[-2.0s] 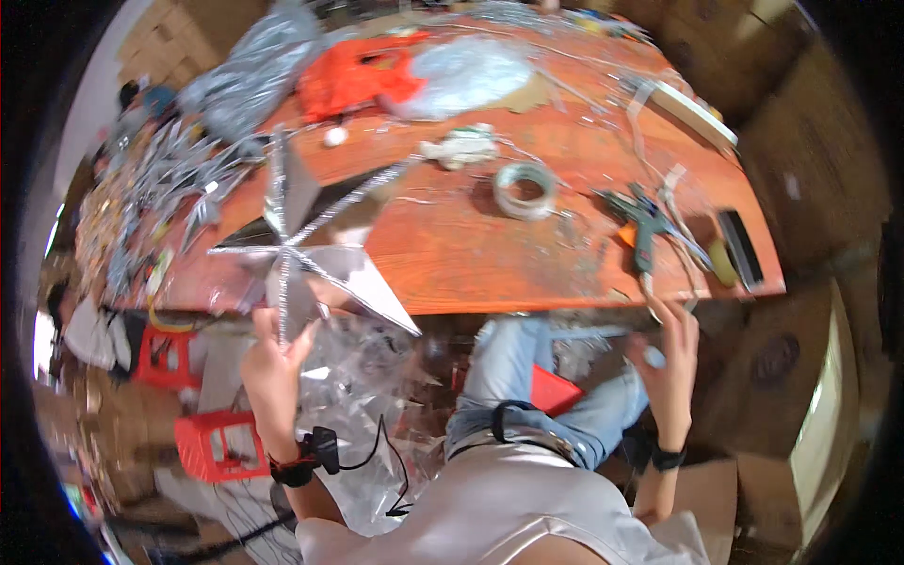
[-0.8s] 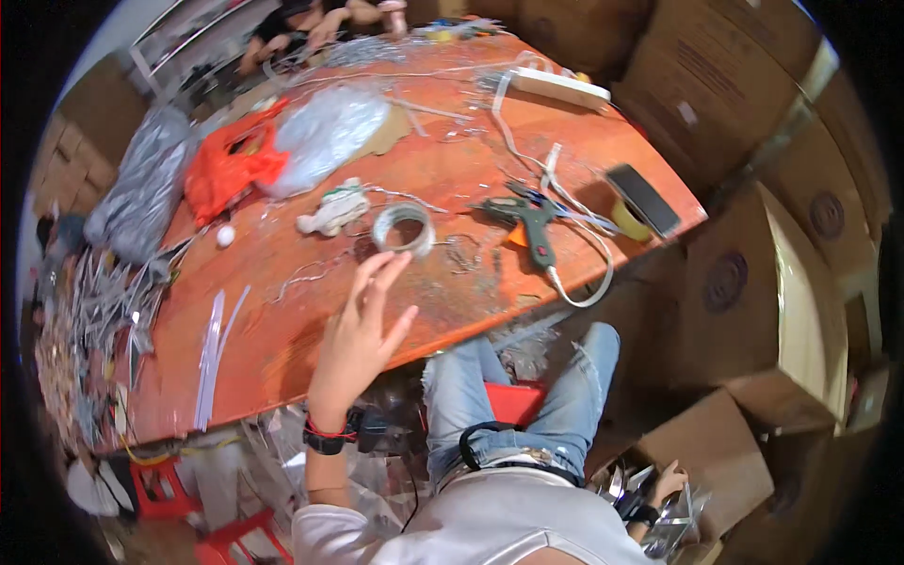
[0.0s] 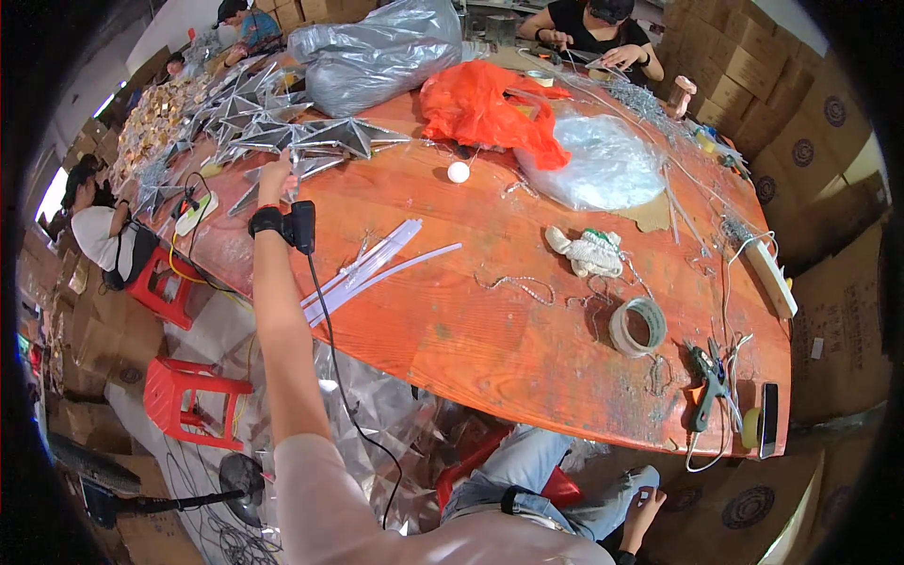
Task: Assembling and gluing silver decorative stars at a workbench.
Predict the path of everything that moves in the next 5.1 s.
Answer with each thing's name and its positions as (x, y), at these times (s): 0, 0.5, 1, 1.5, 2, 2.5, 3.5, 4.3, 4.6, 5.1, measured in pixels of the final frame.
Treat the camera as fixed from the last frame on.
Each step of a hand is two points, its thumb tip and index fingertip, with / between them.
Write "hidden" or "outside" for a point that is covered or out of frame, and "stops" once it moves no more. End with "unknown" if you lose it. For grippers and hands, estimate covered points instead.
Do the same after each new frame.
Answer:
silver star with beaded ridges: (288, 136) (293, 135) (267, 144) (376, 233) (681, 455) (689, 519) (675, 509) (672, 489) (710, 526) hidden
left hand: (294, 151)/(286, 169) (292, 152)/(299, 158) (244, 204)/(258, 213) (330, 333)/(349, 330) (563, 450)/(564, 451) (596, 493)/(613, 469) (624, 519)/(640, 480) (589, 492)/(593, 477) (614, 499)/(619, 476) (606, 473)/(618, 461)
right hand: (640, 497)/(645, 492) (631, 501)/(639, 494) (658, 503)/(663, 497) (657, 486)/(663, 475) (695, 475)/(723, 444) (686, 516)/(725, 493) (667, 517)/(699, 507) (668, 499)/(701, 489) (690, 528)/(707, 527) (707, 564)/(715, 564)

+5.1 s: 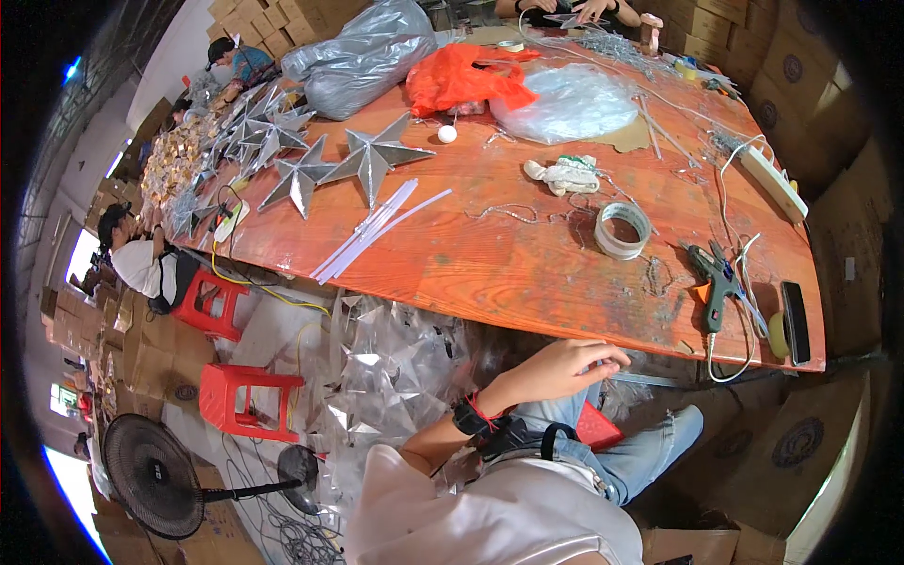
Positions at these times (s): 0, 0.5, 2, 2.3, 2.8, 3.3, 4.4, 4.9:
silver star with beaded ridges: (373, 147) (373, 147) (549, 198) (661, 297) (637, 304) (534, 258) stops
dark green hot glue gun: (718, 278) (718, 278) (718, 278) (718, 278) (718, 278) (715, 276) (692, 252) (657, 240)
left hand: (614, 374)/(625, 362) (437, 223)/(434, 215) (462, 249)/(484, 307) (567, 308)/(564, 365) (558, 326)/(551, 370) (475, 308)/(490, 349) (504, 227)/(498, 221) (483, 219)/(488, 220)
right hand: (757, 501)/(766, 503) (775, 506)/(781, 509) (743, 428)/(751, 417) (747, 391)/(762, 369) (721, 363)/(737, 338) (708, 303)/(722, 304) (685, 286)/(694, 269) (654, 272)/(662, 273)

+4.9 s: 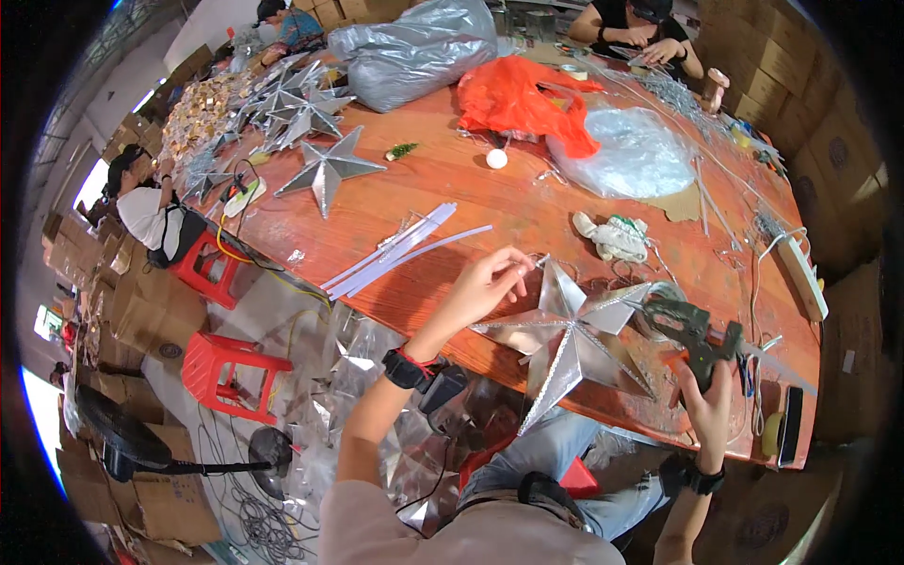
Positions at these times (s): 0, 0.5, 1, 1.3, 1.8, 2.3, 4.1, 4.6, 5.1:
dark green hot glue gun: (692, 333) (651, 316) (647, 309) (647, 303) (647, 303) (686, 317) (732, 336) (717, 331) (725, 341)
left hand: (525, 271)/(529, 271) (522, 274)/(538, 271) (538, 286)/(555, 283) (546, 292)/(563, 289) (559, 295)/(560, 285) (562, 310)/(562, 301) (378, 321)/(374, 324) (370, 330)/(373, 335) (427, 284)/(431, 278)
right hand: (681, 365)/(688, 366) (646, 347)/(655, 346) (643, 343)/(651, 326) (642, 338)/(650, 326) (643, 339)/(651, 333) (678, 351)/(686, 344) (716, 364)/(720, 364) (711, 346)/(709, 356) (721, 353)/(719, 366)

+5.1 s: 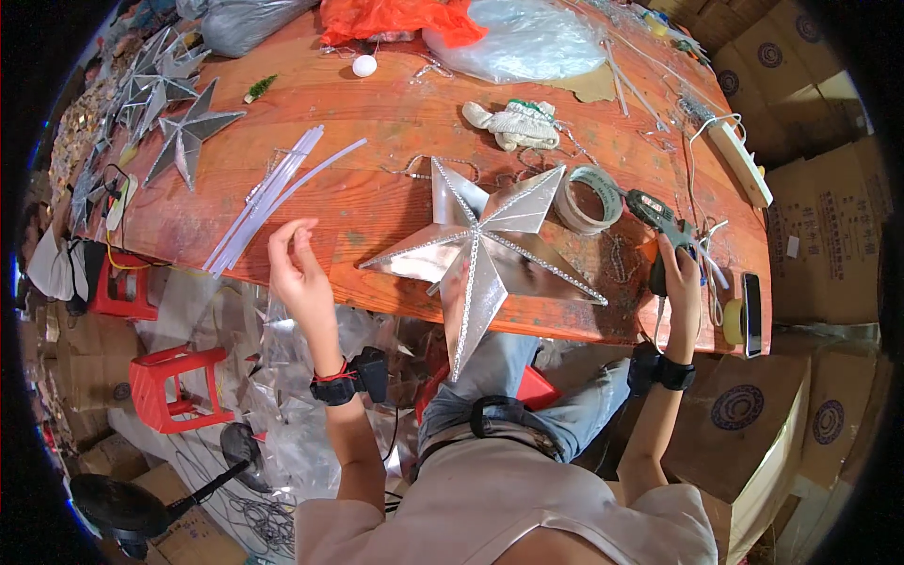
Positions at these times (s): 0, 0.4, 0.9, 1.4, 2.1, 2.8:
silver star with beaded ridges: (476, 229) (476, 229) (486, 235) (782, 438) outside hidden
left hand: (300, 231)/(303, 222) (325, 224)/(327, 219) (313, 233)/(317, 237) (422, 237)/(425, 247) (591, 242)/(587, 243) (524, 247)/(533, 246)
right hand: (664, 242)/(663, 256) (547, 291)/(565, 241) (538, 292)/(536, 242) (719, 454)/(743, 436) outside (628, 468)/(627, 465)

